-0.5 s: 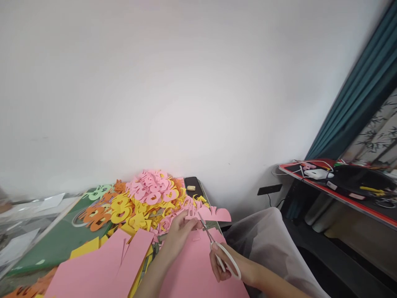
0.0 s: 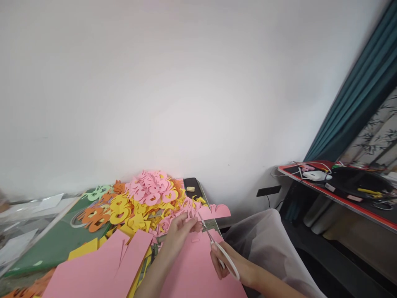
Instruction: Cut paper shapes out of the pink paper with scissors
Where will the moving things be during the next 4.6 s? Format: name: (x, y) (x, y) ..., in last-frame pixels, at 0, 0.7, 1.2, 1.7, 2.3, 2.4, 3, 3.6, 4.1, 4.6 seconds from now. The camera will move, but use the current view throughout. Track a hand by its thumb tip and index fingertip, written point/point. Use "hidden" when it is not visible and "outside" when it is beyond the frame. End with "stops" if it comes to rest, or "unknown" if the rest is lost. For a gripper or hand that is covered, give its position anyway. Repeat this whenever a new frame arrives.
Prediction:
white-handled scissors: (217, 246) (216, 248) (216, 246) (215, 249) (216, 247) (216, 247) (217, 247) (214, 247) (214, 248) (223, 235)
pink paper cutout with hearts: (209, 213) (208, 217) (204, 207) (200, 210) (198, 210) (197, 209) (195, 212) (196, 217) (186, 208) (204, 229)
left hand: (199, 218)/(199, 227) (200, 218)/(196, 228) (203, 221)/(204, 229) (199, 218)/(198, 223) (201, 219)/(202, 226) (200, 217)/(200, 224) (198, 217)/(199, 223) (200, 221)/(200, 226) (186, 211)/(186, 214) (202, 227)/(199, 237)
right hand: (213, 245)/(222, 285) (211, 246)/(223, 278) (212, 244)/(220, 276) (210, 246)/(221, 279) (209, 244)/(219, 272) (209, 244)/(220, 271) (210, 242)/(222, 273) (209, 240)/(221, 271) (209, 242)/(214, 276) (207, 245)/(214, 251)

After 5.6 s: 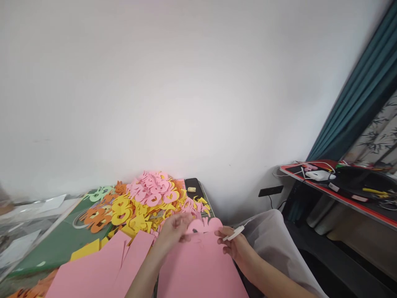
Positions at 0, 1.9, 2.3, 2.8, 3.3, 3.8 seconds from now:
white-handled scissors: (238, 231) (216, 251) (216, 253) (216, 250) (218, 248) (219, 246)
pink paper cutout with hearts: (203, 227) (189, 213) (188, 214) (188, 214) (194, 215) (193, 215)
left hand: (192, 217)/(194, 218) (197, 216)/(200, 221) (199, 220)/(201, 227) (194, 215)/(196, 225) (198, 218)/(200, 230) (200, 218)/(201, 225)
right hand: (220, 229)/(219, 230) (209, 252)/(225, 282) (210, 253)/(225, 285) (208, 255)/(227, 280) (213, 248)/(227, 282) (214, 244)/(225, 274)

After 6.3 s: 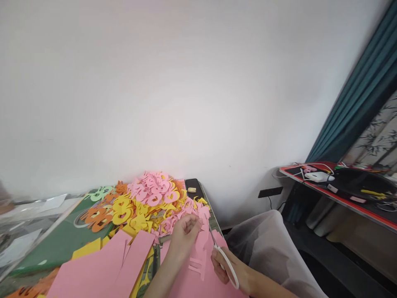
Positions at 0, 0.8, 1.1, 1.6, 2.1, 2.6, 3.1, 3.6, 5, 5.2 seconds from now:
white-handled scissors: hidden (219, 252) (218, 253) (217, 257) (220, 253) (221, 251) (226, 258) (224, 256) (219, 257) (219, 257)
pink paper cutout with hearts: (202, 240) (199, 239) (197, 236) (196, 232) (195, 239) (204, 240) (214, 236) (210, 242) (214, 238) (216, 238)
left hand: (202, 220)/(202, 228) (201, 220)/(201, 226) (201, 223)/(198, 230) (196, 223)/(195, 233) (201, 221)/(198, 230) (204, 219)/(204, 227) (208, 221)/(205, 231) (204, 219)/(203, 226) stops

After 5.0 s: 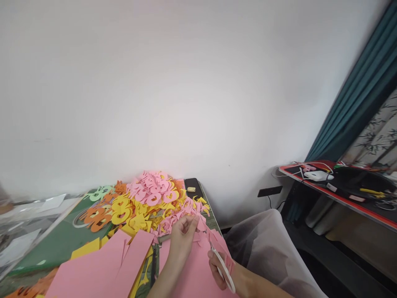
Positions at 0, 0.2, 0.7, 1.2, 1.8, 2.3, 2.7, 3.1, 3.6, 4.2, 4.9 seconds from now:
white-handled scissors: (218, 257) (218, 257) (217, 255) (217, 253) (236, 226) (241, 224) (235, 229) (227, 231) (235, 227) (236, 229) (233, 229)
pink paper cutout with hearts: (213, 238) (215, 238) (220, 233) (219, 232) (196, 209) (212, 224) (216, 232) (212, 243) (212, 236) (208, 236) (207, 239)
left hand: (201, 218)/(201, 228) (200, 217)/(202, 228) (200, 217)/(203, 229) (203, 220)/(202, 230) (186, 219)/(181, 215) (207, 232)/(203, 225) (211, 233)/(211, 230) (213, 235)/(211, 236) (211, 233)/(212, 233) (205, 226)/(202, 242) (210, 229)/(206, 243)

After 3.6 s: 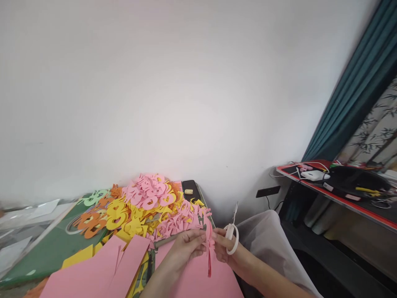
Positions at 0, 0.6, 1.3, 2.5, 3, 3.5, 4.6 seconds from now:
white-handled scissors: (233, 230) (233, 232) (230, 231) (227, 232) (232, 229) (228, 231) (222, 238)
pink paper cutout with hearts: (209, 240) (205, 240) (204, 243) (206, 245) (207, 244) (206, 248) (201, 254)
left hand: (208, 237)/(209, 236) (202, 229)/(199, 246) (206, 232)/(202, 247) (210, 237)/(200, 247) (201, 230)/(198, 240) (204, 240)/(203, 242) (194, 222)/(193, 240)
right hand: (212, 233)/(212, 238) (209, 238)/(213, 243) (206, 240)/(216, 246) (206, 248)/(214, 245) (210, 237)/(216, 241) (209, 240)/(214, 247) (203, 259)/(224, 256)

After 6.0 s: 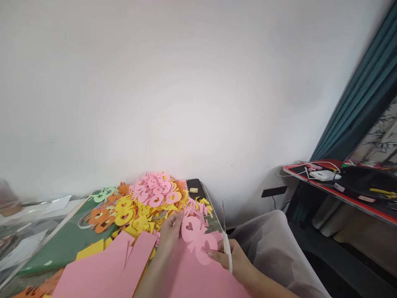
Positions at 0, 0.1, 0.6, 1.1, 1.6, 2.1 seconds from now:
white-handled scissors: (226, 240) (226, 240) (225, 246) (230, 234) (235, 229) (242, 228)
pink paper cutout with hearts: (198, 238) (198, 238) (197, 243) (201, 246) (206, 237) (212, 230)
left hand: (186, 213)/(187, 225) (186, 213)/(186, 225) (189, 214)/(189, 225) (195, 215)/(193, 227) (203, 222)/(197, 209) (220, 238)/(218, 234)
right hand: (207, 253)/(224, 264) (207, 254)/(223, 265) (207, 268)/(211, 268) (211, 244)/(214, 255) (215, 236)/(217, 240) (219, 232)/(218, 236)

